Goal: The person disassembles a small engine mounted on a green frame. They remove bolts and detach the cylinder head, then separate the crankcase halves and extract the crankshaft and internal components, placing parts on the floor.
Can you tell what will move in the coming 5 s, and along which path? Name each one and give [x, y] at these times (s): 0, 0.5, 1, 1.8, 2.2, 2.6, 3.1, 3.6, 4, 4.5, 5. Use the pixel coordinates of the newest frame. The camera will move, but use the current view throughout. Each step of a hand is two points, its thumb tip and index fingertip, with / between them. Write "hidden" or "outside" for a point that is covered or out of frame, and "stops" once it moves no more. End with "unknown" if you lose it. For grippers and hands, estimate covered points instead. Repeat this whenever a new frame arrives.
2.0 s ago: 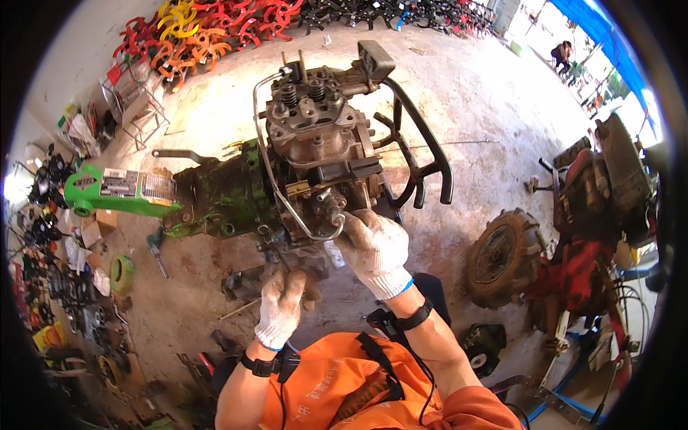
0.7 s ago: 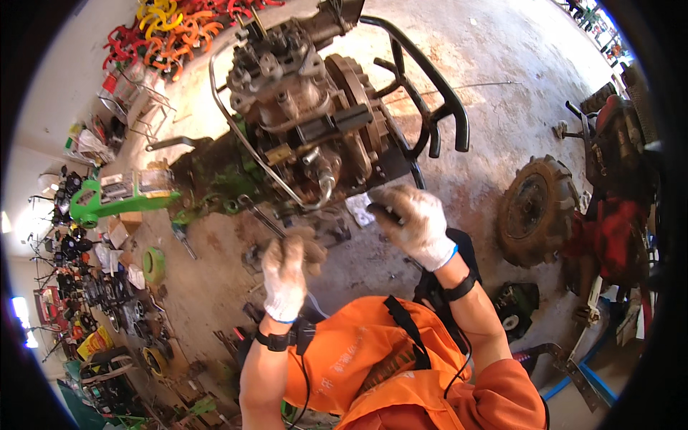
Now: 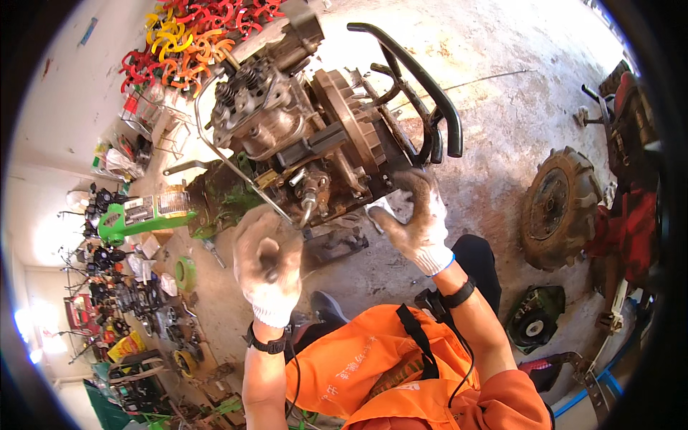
steel wrench: [269, 261] [286, 222] [277, 226] [258, 230] [248, 233] [214, 255] [202, 259] [193, 265] [219, 265] [216, 253] [213, 246]
fuel injection pump with bent metal line: [312, 190] [312, 190] [306, 188] [298, 195] [290, 207] [287, 212] [283, 211] [274, 211] [303, 208] [284, 208] [290, 211]
left hand: [289, 245]/[271, 223] [301, 220]/[280, 204] [296, 221]/[283, 215] [290, 219]/[287, 227] [268, 227]/[266, 242] [237, 237]/[242, 247] [225, 235]/[230, 276] [214, 242]/[217, 266] [240, 231]/[249, 263] [245, 243]/[243, 225] [251, 252]/[248, 231]
right hand: [372, 214]/[397, 172] [334, 199]/[342, 130] [328, 195]/[330, 144] [329, 198]/[329, 148] [326, 197]/[325, 144] [328, 194]/[328, 145] [319, 195]/[321, 146] [321, 190]/[318, 147] [328, 194]/[323, 149] [333, 194]/[327, 150] [333, 194]/[322, 147]

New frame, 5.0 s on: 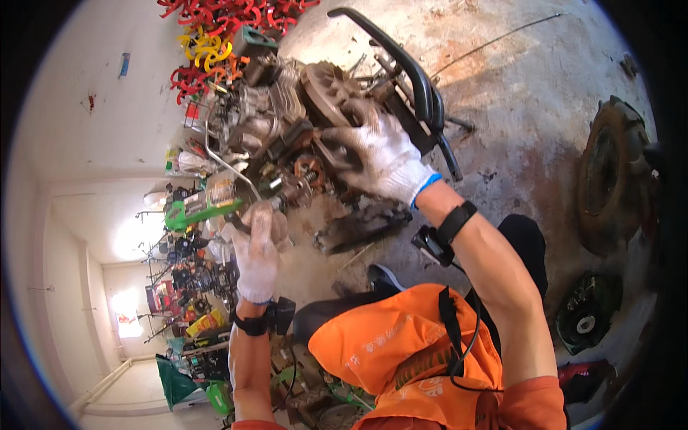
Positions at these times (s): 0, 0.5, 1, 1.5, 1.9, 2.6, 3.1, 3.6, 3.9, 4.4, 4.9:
steel wrench: [241, 225] [231, 232] [224, 229] [232, 233] [228, 234] [219, 235] [236, 233] [249, 218] [252, 215] [271, 209] [315, 238]
fuel injection pump with bent metal line: [291, 192] [286, 190] [283, 194] [292, 187] [283, 193] [284, 192] [280, 188] [261, 192] [266, 194] [273, 194] [267, 193]
left hand: [274, 228]/[268, 211] [252, 206]/[258, 231] [256, 211]/[264, 218] [257, 206]/[264, 233] [233, 219]/[248, 252] [228, 221]/[250, 233] [266, 208]/[274, 237] [278, 200]/[284, 225] [269, 198]/[282, 215] [294, 203]/[310, 213] [315, 237]/[323, 238]
right hand: [345, 172]/[325, 132] [348, 172]/[328, 130] [346, 173]/[330, 133] [343, 176]/[327, 134] [342, 186]/[324, 142] [344, 177]/[332, 145] [351, 179]/[338, 141] [359, 176]/[354, 129] [364, 173]/[360, 130] [372, 174]/[368, 133] [403, 179]/[392, 145]

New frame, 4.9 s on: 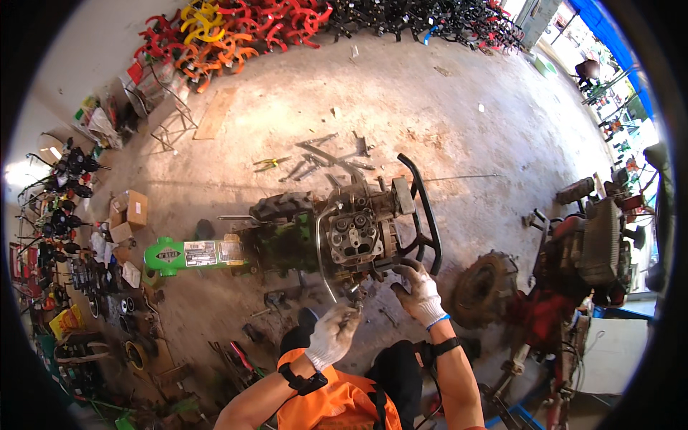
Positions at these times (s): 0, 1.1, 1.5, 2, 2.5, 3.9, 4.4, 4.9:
steel wrench: [346, 317] hidden hidden hidden hidden hidden [294, 254] [284, 254]
fuel injection pump with bent metal line: [353, 295] [361, 302] [362, 307] [365, 315] [368, 324] [380, 296] [383, 301] [383, 305]
left hand: [351, 318]/[351, 318] [343, 299]/[354, 319] [344, 313]/[348, 310] [346, 323]/[350, 314] [337, 322]/[347, 329] [306, 325]/[296, 329] [309, 258]/[308, 263] [306, 259]/[300, 261]
right hand: [395, 288]/[397, 268] [352, 235]/[339, 225] [352, 237]/[341, 222] [317, 280]/[317, 276] [323, 295]/[324, 289] [372, 267]/[376, 256] [357, 272]/[368, 275] [357, 272]/[369, 281]

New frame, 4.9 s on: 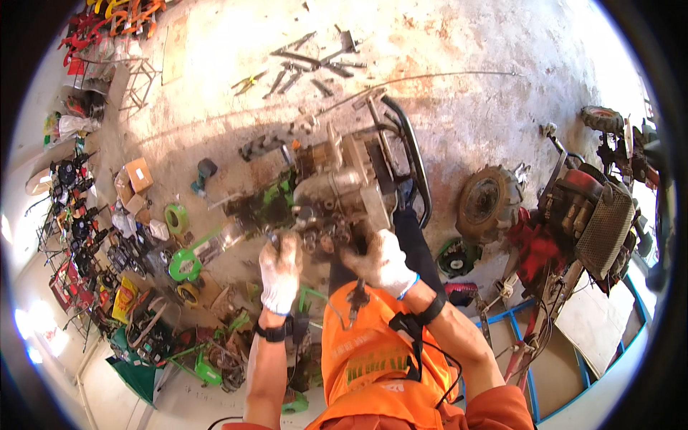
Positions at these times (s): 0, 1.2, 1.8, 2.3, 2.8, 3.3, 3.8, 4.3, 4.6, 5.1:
metal cylinder head with intake manifold: [331, 213] [312, 211] [253, 268] [224, 300] [209, 310] [203, 318] [215, 329] [212, 338] [227, 350] [274, 347]
fuel injection pump with bent metal line: [356, 298] hidden hidden [328, 351] [264, 388] [260, 351] [262, 354] hidden hidden hidden
left hand: [293, 242]/[289, 239] [257, 257]/[260, 239] [247, 296]/[231, 280] [253, 274]/[255, 258] [210, 289]/[217, 276] [195, 326]/[199, 320] [208, 339]/[215, 337] [213, 350]/[213, 349] [242, 368]/[240, 367] [277, 378]/[277, 373]
right hand: [340, 247]/[355, 245] [330, 248]/[341, 236] [307, 307]/[305, 292] [261, 344]/[260, 335] [282, 369]/[276, 367] [341, 319]/[339, 310] [345, 314]/[344, 307] [297, 336]/[298, 326] [272, 319]/[270, 332] [290, 310]/[279, 311]

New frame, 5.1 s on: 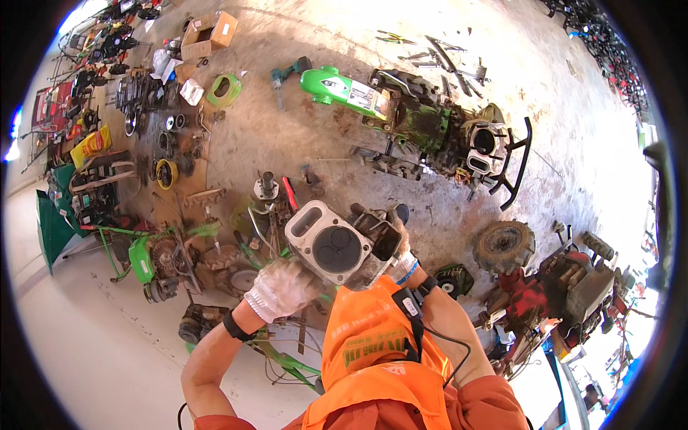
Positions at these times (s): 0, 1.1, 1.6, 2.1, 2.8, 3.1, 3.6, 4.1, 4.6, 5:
metal cylinder head with intake manifold: [342, 244] [444, 196] [429, 236] [415, 251] [421, 265] [420, 265] [429, 253] [411, 203] stops
steel wrench: hidden hidden [404, 292] hidden hidden hidden [402, 220] [402, 223] [374, 191] [349, 185]
fuel injection pump with bent metal line: hidden [425, 246] hidden hidden hidden [416, 228] [403, 247] [388, 267] [361, 258] [346, 249]
left hand: [310, 290]/[316, 283] [419, 229]/[410, 222] [392, 284]/[405, 272] [419, 268]/[446, 255] [426, 256]/[439, 250] [399, 263]/[414, 259] [394, 272]/[401, 268] [406, 242]/[396, 245] [382, 198]/[371, 214] [362, 196]/[361, 205]
right hand: [390, 210]/[355, 211] [451, 246]/[439, 226] [426, 265]/[428, 251] [408, 275]/[413, 262] [413, 294]/[413, 273] [415, 292]/[412, 272] [429, 282]/[425, 261] [421, 250]/[416, 236] [420, 225]/[420, 218] [422, 235]/[434, 228]

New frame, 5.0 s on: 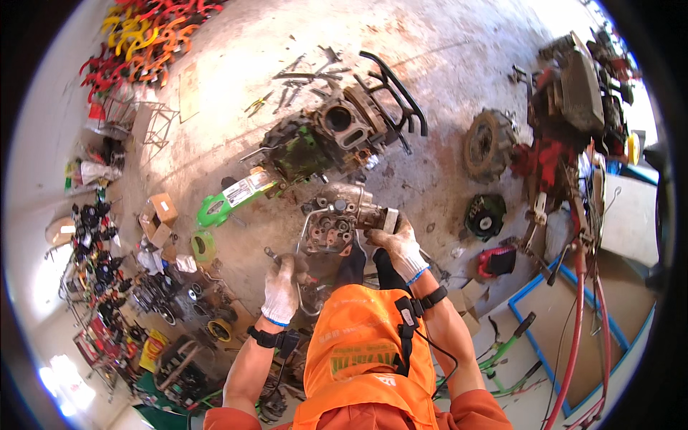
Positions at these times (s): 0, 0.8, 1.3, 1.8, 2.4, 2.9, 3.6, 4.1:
metal cylinder head with intake manifold: [337, 220] [328, 238] [275, 254] [203, 254] [180, 218] [178, 227] [251, 286] [259, 296]
steel wrench: [274, 257] [276, 277] [250, 301] [196, 335] [173, 308] [177, 324] [214, 311] [221, 318]
fuel injection pump with bent metal line: [324, 293] [338, 316] [327, 321] [298, 322] [262, 297] [248, 303] hidden hidden
left hand: [288, 256]/[298, 260] [299, 282]/[298, 273] [253, 283]/[260, 279] [189, 314]/[217, 330] [190, 287]/[175, 273] [172, 301]/[168, 278] [226, 299]/[231, 276] [238, 314]/[247, 283]
right hand: [370, 232]/[380, 215] [357, 236]/[371, 214] [309, 239]/[306, 204] [259, 291]/[257, 269] [211, 256]/[217, 245] [210, 263]/[211, 243] [269, 280]/[260, 234] [275, 303]/[261, 251]

